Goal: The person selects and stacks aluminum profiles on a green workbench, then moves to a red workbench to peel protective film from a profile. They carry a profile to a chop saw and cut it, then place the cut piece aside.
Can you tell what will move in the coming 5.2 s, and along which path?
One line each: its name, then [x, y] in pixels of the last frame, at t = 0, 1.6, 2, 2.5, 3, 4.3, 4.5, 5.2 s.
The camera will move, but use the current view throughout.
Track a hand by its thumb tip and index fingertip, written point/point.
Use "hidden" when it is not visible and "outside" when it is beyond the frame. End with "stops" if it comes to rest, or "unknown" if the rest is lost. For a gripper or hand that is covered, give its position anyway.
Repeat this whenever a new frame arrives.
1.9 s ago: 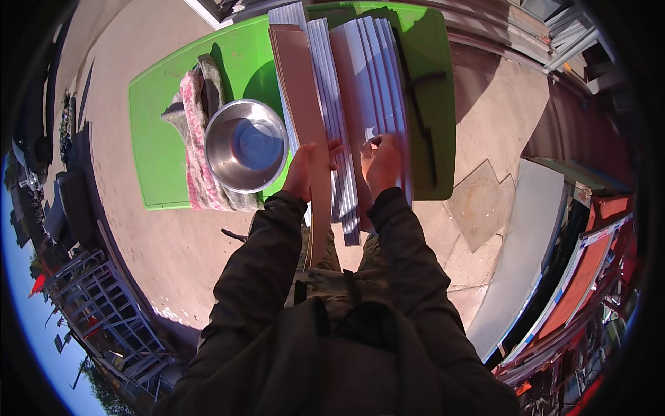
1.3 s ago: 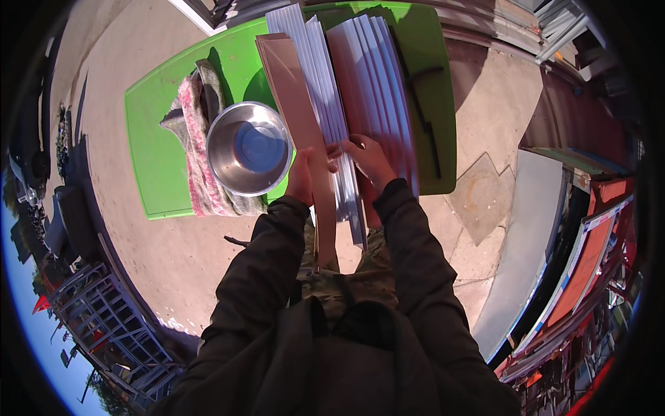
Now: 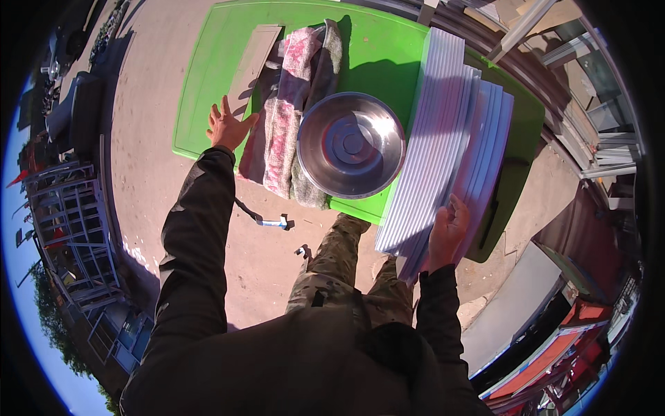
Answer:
wide brown cardboard strips: hidden hidden hidden [444, 174] [481, 179] [468, 165] [495, 177] [460, 170]
left hand: [255, 118]/[223, 96] [431, 191]/[439, 166] [433, 181]/[438, 153] [422, 180]/[433, 154] [424, 181]/[431, 152] [428, 182]/[434, 152] [430, 182]/[435, 153] [440, 178]/[444, 158]
right hand: [443, 211]/[451, 197] [422, 210]/[430, 193] [434, 212]/[446, 189] [425, 195]/[442, 184] [462, 211]/[469, 198] [457, 191]/[459, 195] [483, 202]/[493, 187] [462, 209]/[477, 179]

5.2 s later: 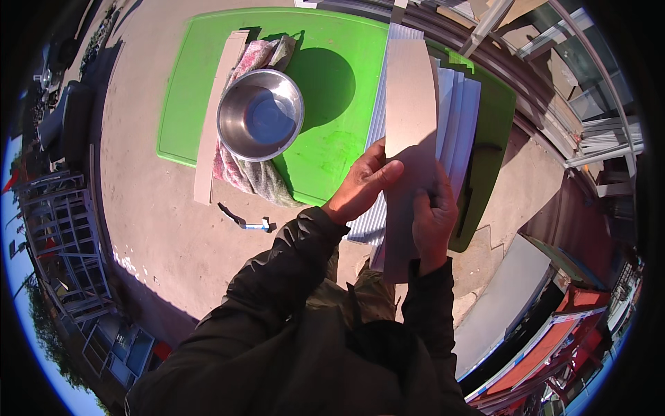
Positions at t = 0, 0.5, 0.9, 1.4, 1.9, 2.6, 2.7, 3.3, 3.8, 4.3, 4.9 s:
wide brown cardboard strips: [412, 146] [332, 123] [342, 129] stops
brown cardboard strip: hidden hidden hidden [399, 148] [407, 155] [403, 148] [407, 148] [325, 122] [318, 125] [323, 126] [323, 126]
stack of wide aluminum slats: [454, 146] [454, 146] [454, 146] [454, 146] [454, 146] [454, 146] [454, 146] [454, 146] [454, 146] [454, 146] [458, 167]
left hand: [394, 157]/[401, 140] [333, 120]/[322, 89] [413, 161]/[414, 129] [403, 159]/[403, 136] [394, 157]/[401, 133] [398, 158]/[404, 133] [399, 158]/[405, 134] [306, 146]/[307, 132] [298, 136]/[299, 121] [396, 170]/[404, 143] [391, 166]/[400, 143]
right hand: [424, 189]/[437, 158] [326, 198]/[337, 183] [401, 185]/[397, 179] [394, 179]/[395, 174] [418, 185]/[422, 179] [389, 179]/[389, 169] [397, 182]/[398, 167] [387, 165]/[405, 146] [401, 198]/[409, 182] [384, 198]/[386, 190] [457, 191]/[451, 182]

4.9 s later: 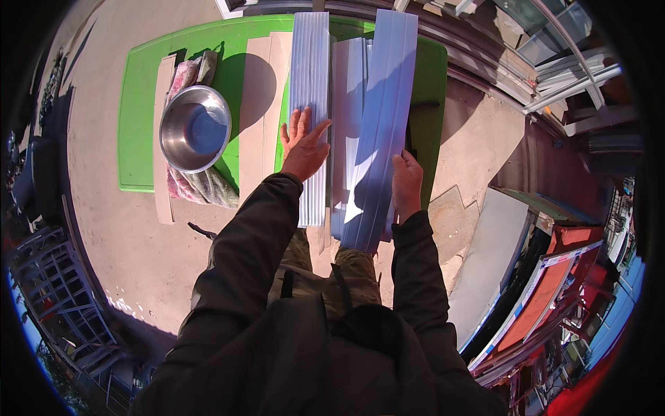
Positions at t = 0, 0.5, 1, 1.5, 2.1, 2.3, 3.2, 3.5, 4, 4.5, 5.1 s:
stack of wide aluminum slats: [382, 130] [381, 135] [373, 139] [336, 134] [330, 132] [332, 130] [189, 142] [146, 164] [119, 193] [100, 206] [101, 105]
clear plastic film strip: hidden hidden hidden [346, 122] [346, 122] [346, 122] [346, 122] [344, 131] [375, 128] [309, 95] [248, 111]
left hand: [326, 147]/[329, 123] [325, 158]/[323, 135] [369, 161]/[342, 144] [352, 155]/[304, 133] [351, 153]/[302, 132] [350, 152]/[306, 132] [226, 203]/[186, 159] [170, 215]/[150, 179] [136, 230]/[126, 200] [114, 243]/[108, 210] [87, 153]/[106, 108]
right hand: [396, 155]/[388, 148] [390, 159]/[385, 153] [385, 166]/[398, 157] [347, 182]/[349, 162] [347, 180]/[345, 158] [349, 181]/[348, 161] [321, 187]/[347, 171] [329, 194]/[349, 191] [386, 202]/[387, 184] [324, 188]/[321, 165] [189, 196]/[201, 143]

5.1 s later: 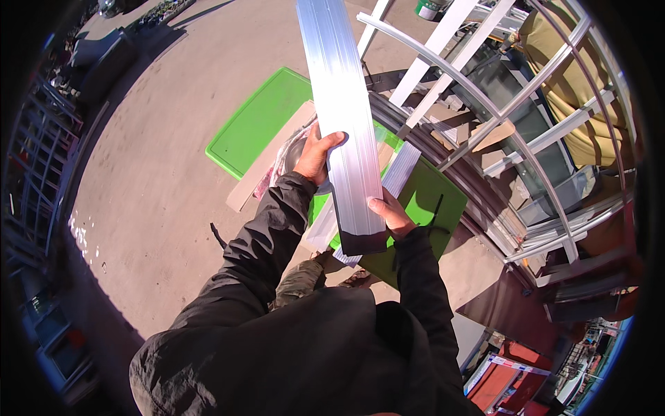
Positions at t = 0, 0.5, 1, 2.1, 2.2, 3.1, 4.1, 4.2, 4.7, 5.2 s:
stack of wide aluminum slats: [348, 120] [430, 136] [454, 258] [471, 247] [471, 235] [509, 324] [510, 380] [505, 380] outside outside
short mitered profile with blue-white film: hidden hidden hidden hidden hidden [450, 404] [450, 404] [450, 404] [450, 404] [428, 386]
left hand: [342, 136]/[339, 119] [436, 140]/[419, 111] [449, 287]/[459, 228] [454, 274]/[458, 222] [485, 259]/[484, 220] [536, 313]/[528, 320] [519, 383]/[515, 382] [517, 378]/[511, 379] [471, 408]/[465, 404] [483, 346]/[492, 336]
right hand: [372, 202]/[363, 182] [408, 251]/[412, 221] [428, 278]/[439, 253] [432, 277]/[451, 251] [443, 281]/[470, 255] [493, 364]/[488, 343] [471, 403]/[480, 398] [470, 401]/[479, 396] outside outside

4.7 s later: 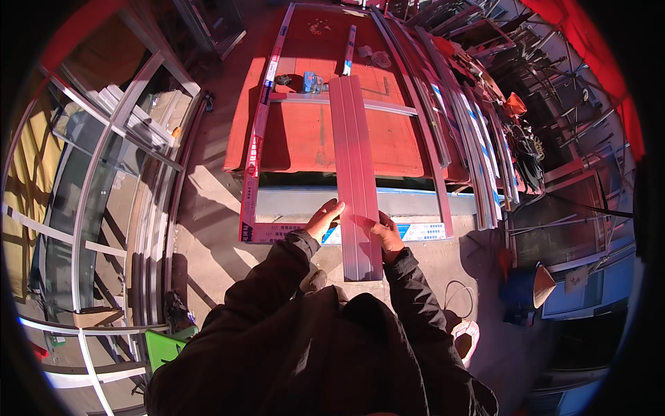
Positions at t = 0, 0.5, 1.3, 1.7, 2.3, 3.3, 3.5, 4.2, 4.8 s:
stack of wide aluminum slats: [356, 175] [399, 138] [403, 131] [399, 122] [384, 122] [386, 115] stops
short mitered profile with blue-white film: [338, 233] [335, 255] [385, 249] [272, 229] [343, 234] [319, 232] [361, 239] [354, 242] [349, 267]
H-shaped aluminum door frame: [343, 102] [335, 102] [338, 101] [333, 90] [332, 93] [324, 86] [329, 85] [348, 87] [339, 86]
left hand: [337, 202]/[338, 199] [248, 223]/[229, 217] [245, 224]/[230, 229] [245, 205]/[230, 209] [240, 206]/[226, 211] [252, 202]/[238, 204] [253, 199]/[240, 201] [331, 246]/[318, 245] [337, 276]/[324, 280]
right hand: [366, 224]/[363, 211] [397, 174]/[418, 166] [401, 167]/[423, 158] [396, 158]/[418, 150] [392, 149]/[388, 153] [264, 223]/[277, 227] [264, 256]/[275, 254] [428, 198]/[436, 195] [425, 187]/[431, 201]

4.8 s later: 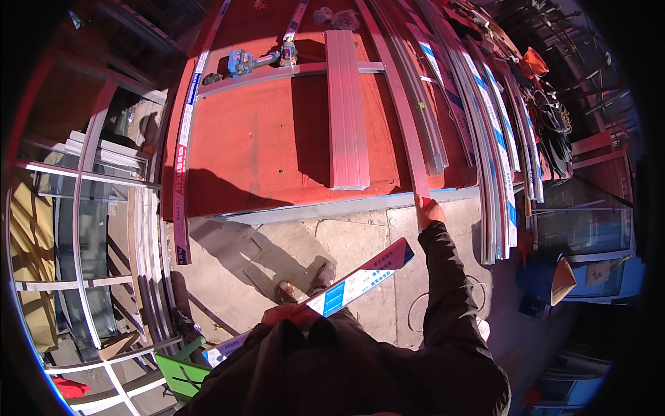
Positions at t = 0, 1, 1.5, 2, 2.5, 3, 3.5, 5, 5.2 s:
short mitered profile with blue-white film: [317, 305] [426, 106] [433, 120] [437, 116] [445, 147] stops
H-shaped aluminum door frame: [291, 71] [306, 67] stops
orange-handled pliers: hidden hidden hidden hidden hidden hidden hidden [556, 138] [556, 156]
left hand: [304, 316]/[292, 315] [296, 232]/[294, 222] [322, 229]/[322, 219] [332, 219]/[330, 209] [367, 218]/[365, 213] [459, 252]/[461, 240] [492, 237]/[494, 216] [461, 286]/[449, 287] [429, 339]/[416, 342]
right hand: [418, 196]/[428, 209] [443, 217]/[447, 223] [445, 189]/[446, 196] [446, 195]/[458, 187] [512, 199]/[518, 193] [518, 202]/[520, 197] [551, 208]/[551, 204] [562, 124]/[554, 119] [557, 155]/[550, 155]

